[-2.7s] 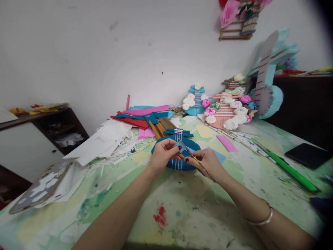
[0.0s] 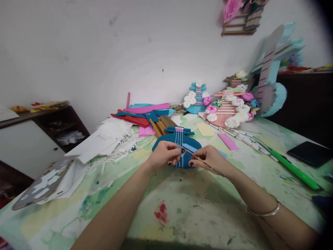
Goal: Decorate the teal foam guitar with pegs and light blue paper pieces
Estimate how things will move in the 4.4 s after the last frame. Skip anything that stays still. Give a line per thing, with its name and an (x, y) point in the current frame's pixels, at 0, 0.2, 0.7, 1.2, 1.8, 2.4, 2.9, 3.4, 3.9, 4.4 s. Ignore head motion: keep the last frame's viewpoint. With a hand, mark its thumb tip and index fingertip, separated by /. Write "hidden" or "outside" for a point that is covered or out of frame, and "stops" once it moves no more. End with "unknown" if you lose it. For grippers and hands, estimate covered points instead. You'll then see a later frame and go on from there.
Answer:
gold-handled scissors: (196, 157) (196, 157) (196, 153) (195, 152) (195, 153) (195, 153) (198, 153) (196, 155) (199, 152) (217, 143)
left hand: (185, 151)/(180, 157) (185, 152)/(180, 157) (184, 149)/(181, 154) (184, 151)/(183, 152) (183, 152)/(184, 153) (183, 154)/(183, 155) (184, 151)/(182, 155) (184, 149)/(181, 154) (184, 146)/(182, 146) (180, 139)/(182, 144)
right hand: (187, 164)/(199, 168) (187, 164)/(197, 167) (188, 159)/(196, 159) (186, 159)/(196, 153) (186, 159)/(197, 154) (186, 159)/(197, 156) (188, 155)/(198, 160) (188, 163)/(197, 167) (189, 157)/(197, 161) (214, 148)/(219, 146)

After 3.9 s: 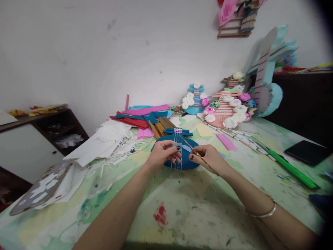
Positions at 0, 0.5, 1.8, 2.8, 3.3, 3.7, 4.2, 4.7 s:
gold-handled scissors: (196, 153) (215, 144) (229, 152) stops
small light blue paper piece: (177, 146) (177, 147) (187, 148) (186, 148) (186, 148) (187, 149) stops
left hand: (182, 147)/(180, 148) (178, 141)/(180, 146) (185, 153)/(184, 151) (188, 154)/(181, 149) (188, 153)/(180, 150) (188, 151)/(179, 147) (191, 155)/(181, 149) (188, 151)/(187, 149)
right hand: (187, 158)/(195, 162) (212, 148)/(217, 147) (191, 153)/(191, 151) (190, 152)/(194, 153) (191, 154)/(193, 155) (190, 154)/(191, 156) (191, 153)/(198, 153) (191, 150)/(195, 146)

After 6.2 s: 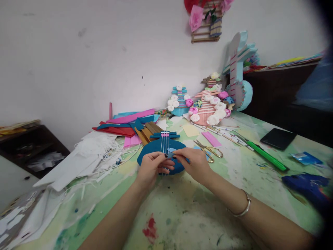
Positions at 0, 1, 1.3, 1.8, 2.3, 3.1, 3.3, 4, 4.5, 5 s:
gold-handled scissors: (208, 149) (208, 150) (208, 138) (175, 159) (176, 158) (176, 156) (176, 156) (176, 157) stops
small light blue paper piece: (171, 153) (164, 154) (163, 152) (163, 153) (163, 154) (162, 152) (162, 151) (162, 153) (162, 154) (162, 156)
left hand: (170, 154)/(169, 158) (167, 150)/(160, 150) (165, 149)/(165, 149) (167, 151)/(164, 151) (168, 153)/(167, 153) (169, 153)/(167, 152) (167, 153)/(167, 153) (165, 155)/(166, 155) (165, 157)/(164, 157) (164, 158)/(165, 158)
right hand: (177, 155)/(173, 156) (207, 153)/(209, 151) (202, 139)/(204, 142) (168, 166)/(177, 161) (169, 164)/(176, 159) (168, 163)/(177, 159) (168, 164)/(178, 159) (169, 168)/(181, 164) (170, 170)/(182, 164) (172, 171)/(183, 164)

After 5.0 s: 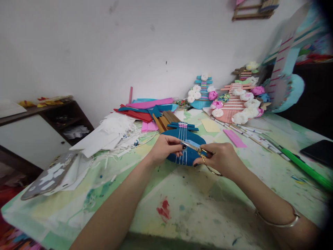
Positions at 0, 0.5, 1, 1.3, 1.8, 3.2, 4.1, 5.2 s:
gold-handled scissors: (200, 151) (200, 151) (208, 147) (205, 146) (198, 153) (196, 155) (197, 159) hidden
small light blue paper piece: (183, 145) (183, 146) (184, 146) (183, 141) (184, 147) (179, 151) (179, 157) (212, 184)
left hand: (185, 148)/(185, 148) (186, 149)/(185, 149) (186, 146)/(184, 145) (187, 143)/(186, 146) (186, 152)/(189, 154) (180, 157)/(181, 160) (178, 163)/(176, 165) (210, 182)/(216, 186)
right hand: (193, 162)/(203, 158) (194, 162)/(205, 158) (196, 149)/(208, 152) (194, 151)/(205, 152) (189, 164)/(197, 155) (190, 168)/(200, 161) (194, 172)/(204, 164) unknown

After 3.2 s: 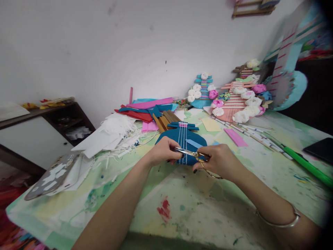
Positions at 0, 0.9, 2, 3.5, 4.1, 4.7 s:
gold-handled scissors: (196, 155) (197, 158) hidden (255, 147) (255, 147) (238, 145)
small light blue paper piece: (178, 151) (179, 157) (211, 184) hidden (186, 161) (186, 161)
light blue paper sheet: hidden hidden (225, 153) (200, 149) (199, 146) (192, 143)
left hand: (180, 157)/(181, 159) (178, 163)/(176, 165) (210, 182)/(217, 186) (196, 156)/(194, 153) (192, 146)/(188, 140) (186, 141)/(186, 141)

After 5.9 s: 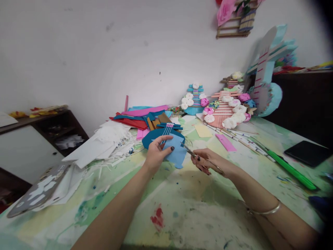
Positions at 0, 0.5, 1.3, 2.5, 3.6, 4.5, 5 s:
gold-handled scissors: (195, 156) (194, 156) (195, 159) (198, 161) (197, 167) (198, 167) (200, 165)
light blue paper sheet: (175, 151) (177, 153) (180, 157) (169, 153) (168, 166) (169, 166) (169, 161)
left hand: (176, 148)/(173, 138) (179, 150)/(176, 140) (181, 154)/(180, 143) (172, 153)/(174, 142) (172, 163)/(179, 154) (173, 163)/(180, 154) (173, 157)/(177, 148)
right hand: (194, 157)/(196, 165) (191, 161)/(194, 165) (189, 163)/(192, 167) (198, 167)/(197, 170) (197, 176)/(197, 177) (198, 176)/(197, 177) (199, 172)/(201, 173)

